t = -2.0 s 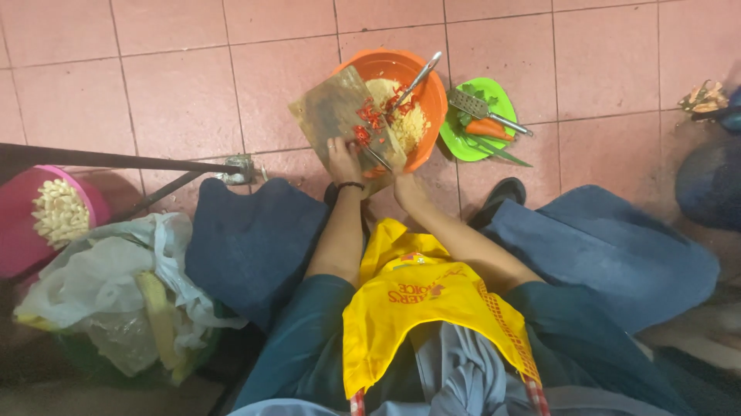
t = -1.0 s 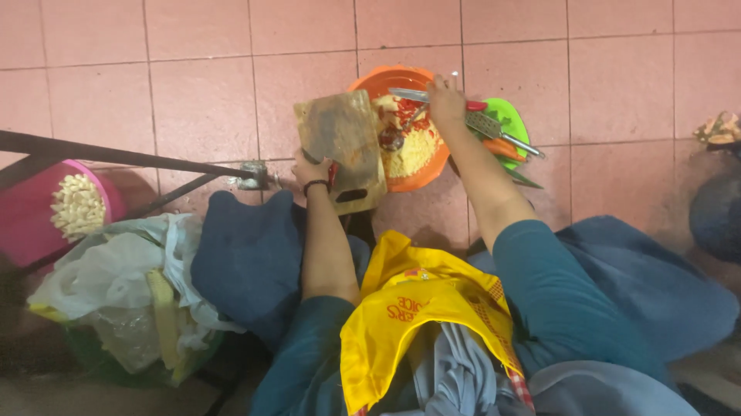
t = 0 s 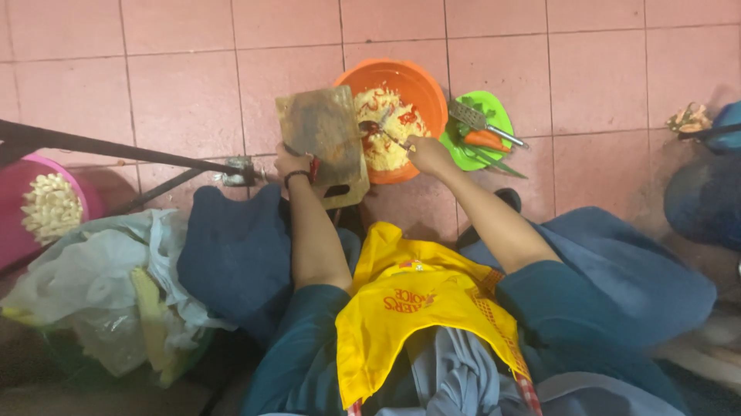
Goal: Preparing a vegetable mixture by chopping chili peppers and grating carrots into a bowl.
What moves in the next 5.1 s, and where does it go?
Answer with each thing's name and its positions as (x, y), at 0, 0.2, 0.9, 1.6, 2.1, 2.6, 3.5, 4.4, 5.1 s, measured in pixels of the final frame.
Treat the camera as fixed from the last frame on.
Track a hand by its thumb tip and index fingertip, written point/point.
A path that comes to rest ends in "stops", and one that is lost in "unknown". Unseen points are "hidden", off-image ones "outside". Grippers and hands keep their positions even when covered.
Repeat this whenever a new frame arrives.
wooden cutting board: (323, 144) (320, 140) (331, 142) (334, 135) (329, 139) (330, 134) (336, 139) (333, 131) (333, 131)
red-handled knife: (401, 143) (404, 142) (415, 147) (450, 135) (445, 131) (492, 143) (464, 124) (469, 151) (482, 127)
long metal spoon: (387, 134) (390, 137) (406, 136) (392, 135) stops
bunch of green leafy herbs: (471, 110) (471, 110) (471, 110) (471, 110) (471, 110) (471, 110) (466, 124) (450, 161) (417, 136)
left hand: (309, 155)/(280, 142) (309, 154)/(281, 140) (320, 156)/(290, 144) (345, 158)/(322, 148) (386, 137)/(378, 133) (315, 139)/(292, 133) (338, 137)/(322, 125) (428, 145)/(435, 147) (397, 114)/(407, 121)
right hand: (409, 151)/(408, 146) (412, 153)/(409, 151) (418, 163)/(416, 154) (440, 150)/(442, 150) (434, 154)/(442, 142) (491, 154)/(497, 152) (454, 139)/(460, 141) (461, 171)/(459, 168) (483, 138)/(487, 136)

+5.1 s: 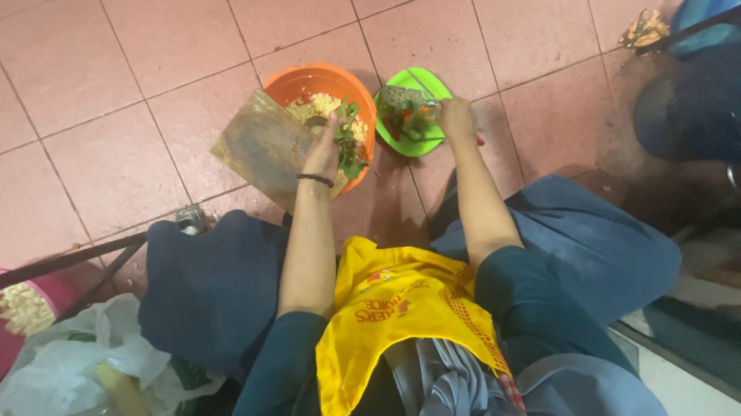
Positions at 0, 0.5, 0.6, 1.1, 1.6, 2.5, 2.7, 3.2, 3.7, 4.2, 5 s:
red-handled knife: (435, 99) (445, 72) (430, 77) (347, 113) (324, 149) (300, 165) (307, 171) (328, 145) (328, 147) (325, 148) (327, 154)
bunch of green leafy herbs: (348, 141) (358, 132) (360, 123) (314, 126) (294, 154) (286, 150) (296, 149) (302, 153) (304, 163) stops
left hand: (336, 116)/(350, 118) (356, 115)/(357, 114) (360, 113)/(360, 103) (324, 114)/(320, 102) (300, 147)/(287, 121) (289, 164)/(285, 160) (275, 161)/(273, 156) (302, 132)/(293, 131) (309, 156)/(314, 141) stops
right hand: (438, 110)/(443, 107) (437, 109)/(441, 98) (421, 119)/(424, 108) (338, 134)/(344, 134) (341, 162)/(330, 139) (319, 192)/(302, 163) (339, 192)/(312, 168) (349, 166)/(334, 141) (346, 168)/(332, 144) (342, 170)/(331, 147) (346, 175)/(330, 152)

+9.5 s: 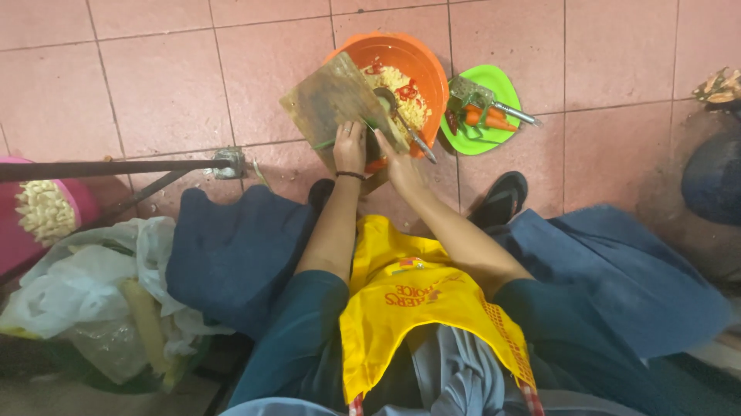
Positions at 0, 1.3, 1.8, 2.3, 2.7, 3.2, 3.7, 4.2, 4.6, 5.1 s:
left hand: (363, 131)/(362, 130) (361, 139)/(361, 131) (359, 138)/(360, 134) (360, 139)/(359, 136) (358, 140)/(358, 135) (363, 150)/(363, 136) (363, 144)/(361, 138) (359, 138)/(359, 136) stops
right hand: (399, 163)/(378, 133) (402, 170)/(381, 141) (392, 168)/(373, 135) (384, 175)/(372, 137) (388, 170)/(371, 138) (401, 174)/(378, 142) (401, 175)/(381, 147) (389, 169)/(371, 138) (391, 169)/(373, 139) (384, 170)/(370, 137)

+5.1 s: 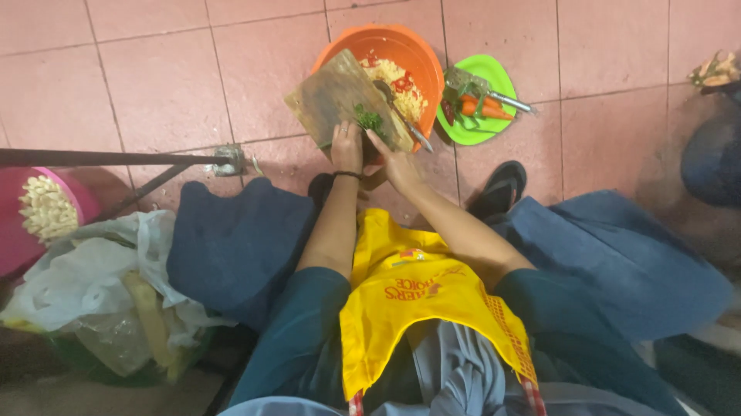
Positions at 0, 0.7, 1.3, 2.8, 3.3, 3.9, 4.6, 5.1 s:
red-handled knife: (369, 132) (373, 137) (371, 139) (371, 144) (369, 140) (367, 129) (374, 104) (385, 123)
bunch of green leafy herbs: (367, 119) (367, 120) (364, 120) (366, 123) (365, 122) (363, 115) (383, 96) (365, 124)
left hand: (358, 133)/(358, 130) (357, 137)/(358, 129) (353, 131)/(351, 126) (352, 134)/(350, 131) (353, 142)/(353, 134) (353, 139)/(349, 136) (348, 137)/(345, 131) (369, 142)/(344, 117)
right hand: (386, 164)/(371, 132) (389, 166)/(373, 134) (396, 166)/(374, 138) (392, 168)/(372, 142) (393, 170)/(372, 141) (392, 155)/(372, 129) (391, 143)/(372, 108) (401, 146)/(397, 133)

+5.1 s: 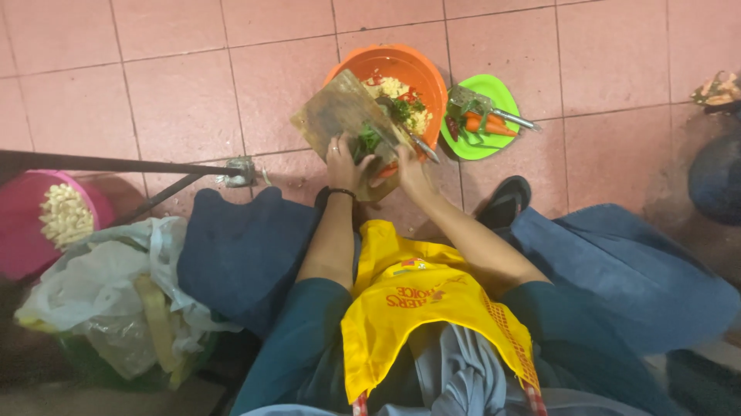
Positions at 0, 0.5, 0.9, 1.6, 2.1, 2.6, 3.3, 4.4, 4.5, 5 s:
red-handled knife: (388, 139) (371, 157) (395, 141) (389, 149) (390, 151) (387, 148) (388, 153) (386, 151) stops
left hand: (372, 156)/(349, 132) (345, 143)/(341, 142) (363, 135)/(361, 132) (365, 141)/(366, 132) (371, 138)/(369, 130) (370, 141)/(370, 138) (367, 145)/(369, 139) (368, 142)/(368, 141) (368, 142)/(368, 141) (366, 148)/(368, 141)
right hand: (403, 161)/(400, 148) (389, 182)/(384, 169) (405, 167)/(405, 155) (403, 171)/(399, 159) (402, 171)/(399, 158) (402, 169)/(399, 159) (400, 168)/(400, 162) (400, 172)/(398, 162) (395, 167)/(396, 162) (395, 166)/(394, 162)

